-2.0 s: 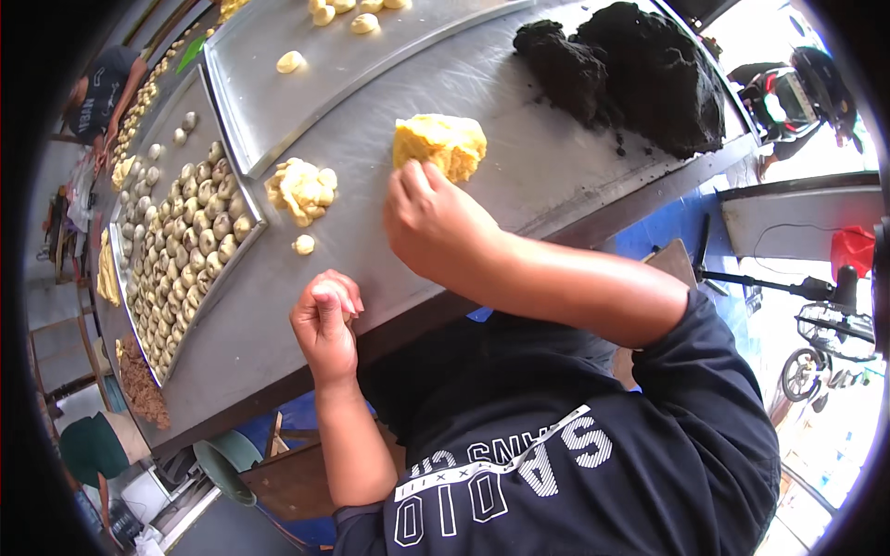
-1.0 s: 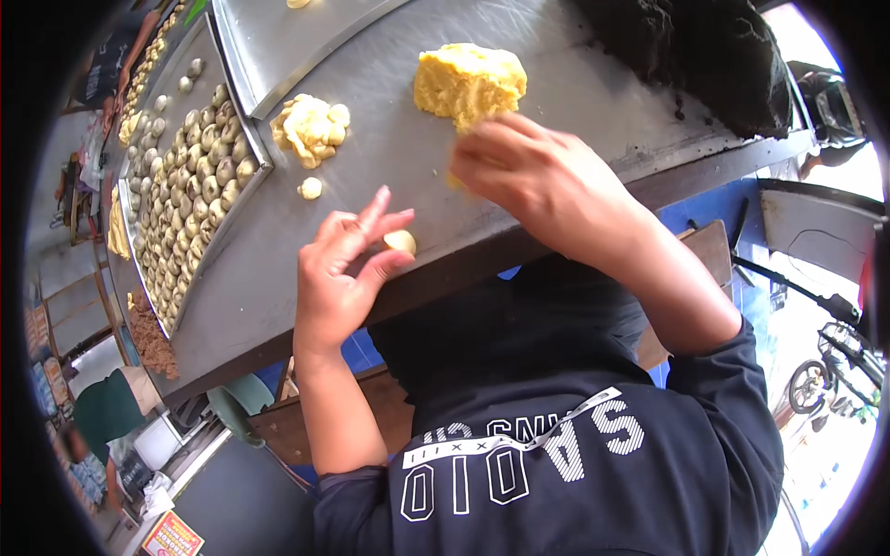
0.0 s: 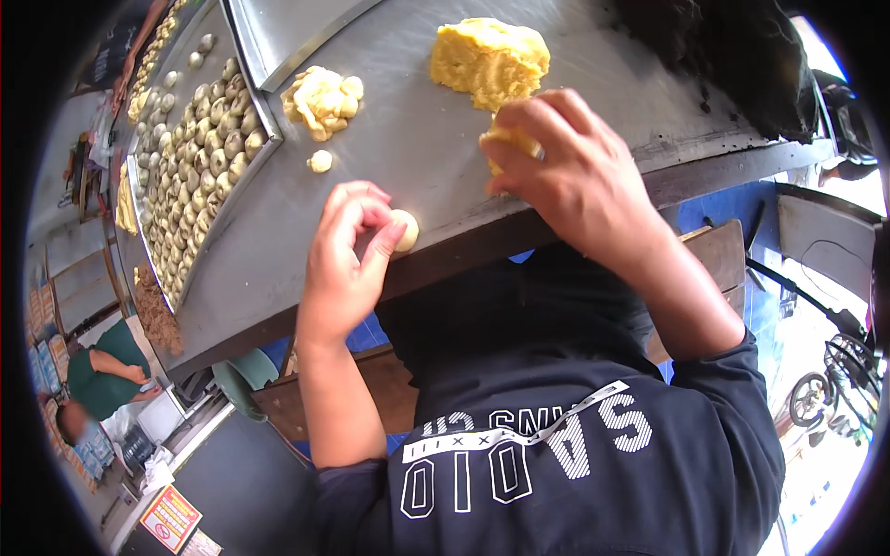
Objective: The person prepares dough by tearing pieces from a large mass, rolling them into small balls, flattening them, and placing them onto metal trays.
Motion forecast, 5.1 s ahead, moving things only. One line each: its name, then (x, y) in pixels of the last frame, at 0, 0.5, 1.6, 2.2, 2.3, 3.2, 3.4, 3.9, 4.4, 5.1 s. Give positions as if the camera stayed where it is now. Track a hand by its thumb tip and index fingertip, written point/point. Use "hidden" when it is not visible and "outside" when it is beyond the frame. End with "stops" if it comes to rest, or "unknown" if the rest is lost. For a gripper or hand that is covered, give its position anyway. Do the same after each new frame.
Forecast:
filled pale dough ball: (403, 229) (394, 246) hidden hidden hidden hidden hidden hidden hidden hidden
small round pale dough piece: (320, 161) (320, 161) (354, 201) hidden hidden (374, 209) (372, 210) (372, 211) (331, 188) (366, 193)
small lump of yellow filling: (503, 153) (505, 177) (499, 146) hidden hidden (504, 173) (494, 174) (486, 164) (461, 176) (368, 202)
left hand: (396, 220)/(381, 222) (394, 245)/(378, 236) (344, 208)/(333, 189) (376, 199)/(376, 198) (402, 97)/(389, 108) (356, 210)/(347, 204) (362, 218)/(349, 219) (363, 218)/(350, 216) (296, 203)/(296, 180) (335, 199)/(342, 161)
right hand: (514, 183)/(506, 155) (517, 176)/(516, 171) (503, 167)/(508, 144) (501, 161)/(503, 147) (490, 156)/(496, 141) (526, 190)/(509, 169) (524, 186)/(503, 164) (514, 183)/(497, 159) (486, 201)/(466, 179) (404, 227)/(395, 215)

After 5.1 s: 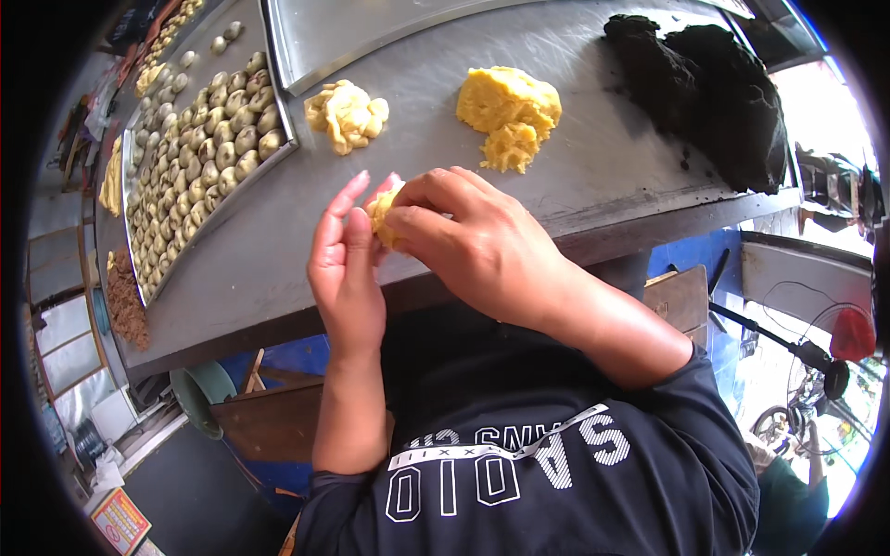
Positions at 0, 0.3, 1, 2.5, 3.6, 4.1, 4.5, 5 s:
small round pale dough piece: (381, 211) (391, 241) (436, 257) (439, 276) (409, 246) (427, 233) (428, 246) (420, 243)
small lump of yellow filling: (388, 220) (402, 245) (428, 269) hidden hidden hidden hidden hidden
left hand: (353, 212)/(359, 177) (420, 239)/(411, 220) (485, 275)/(440, 230) (487, 302)/(451, 264) (410, 225)/(411, 255) (426, 223)/(414, 171) (432, 265)/(428, 199) (430, 253)/(421, 202)
right hand: (419, 248)/(412, 235) (437, 261)/(414, 246) (444, 246)/(421, 209) (440, 267)/(418, 197) (498, 151)/(489, 124) (551, 159)/(531, 133) (545, 199)/(523, 181) (494, 176)/(493, 174)

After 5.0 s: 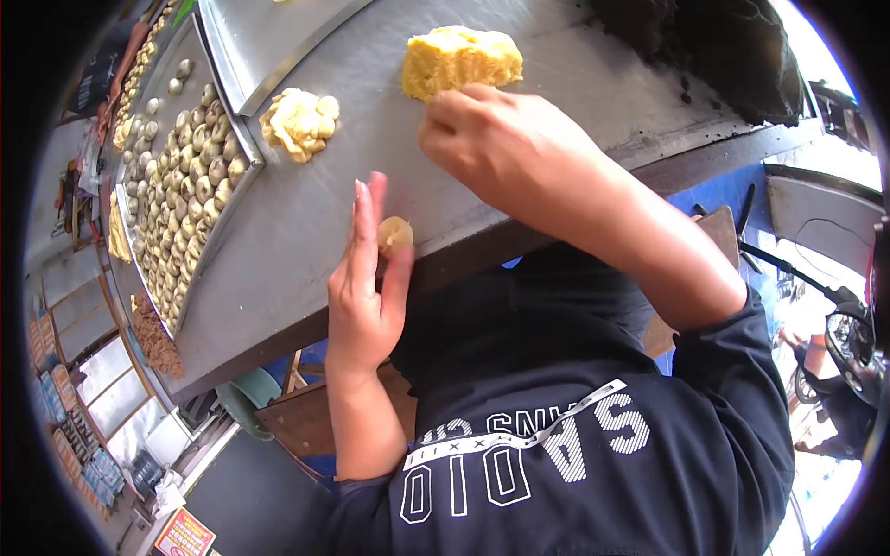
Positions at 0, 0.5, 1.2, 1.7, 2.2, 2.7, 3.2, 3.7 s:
small round pale dough piece: (395, 236) (393, 239) (243, 23) hidden hidden hidden hidden hidden
small lump of yellow filling: (471, 148) (465, 155) (483, 130) (491, 154) (488, 157) (502, 150) stops
pale dough strip: hidden hidden hidden (267, 172) (292, 157) (301, 203) (361, 215) (347, 208)
left hand: (409, 243)/(386, 194) (394, 229)/(377, 228) (246, 159)/(226, 135) (240, 198)/(236, 191) (302, 161)/(279, 144) (290, 214)/(274, 188) (350, 227)/(337, 208) (345, 227)/(336, 208)
right hand: (460, 147)/(458, 146) (481, 171)/(461, 149) (490, 164)/(474, 148) (511, 172)/(505, 164) (500, 171)/(493, 153) (516, 126)/(502, 93) (483, 189)/(453, 168) (375, 212)/(364, 199)

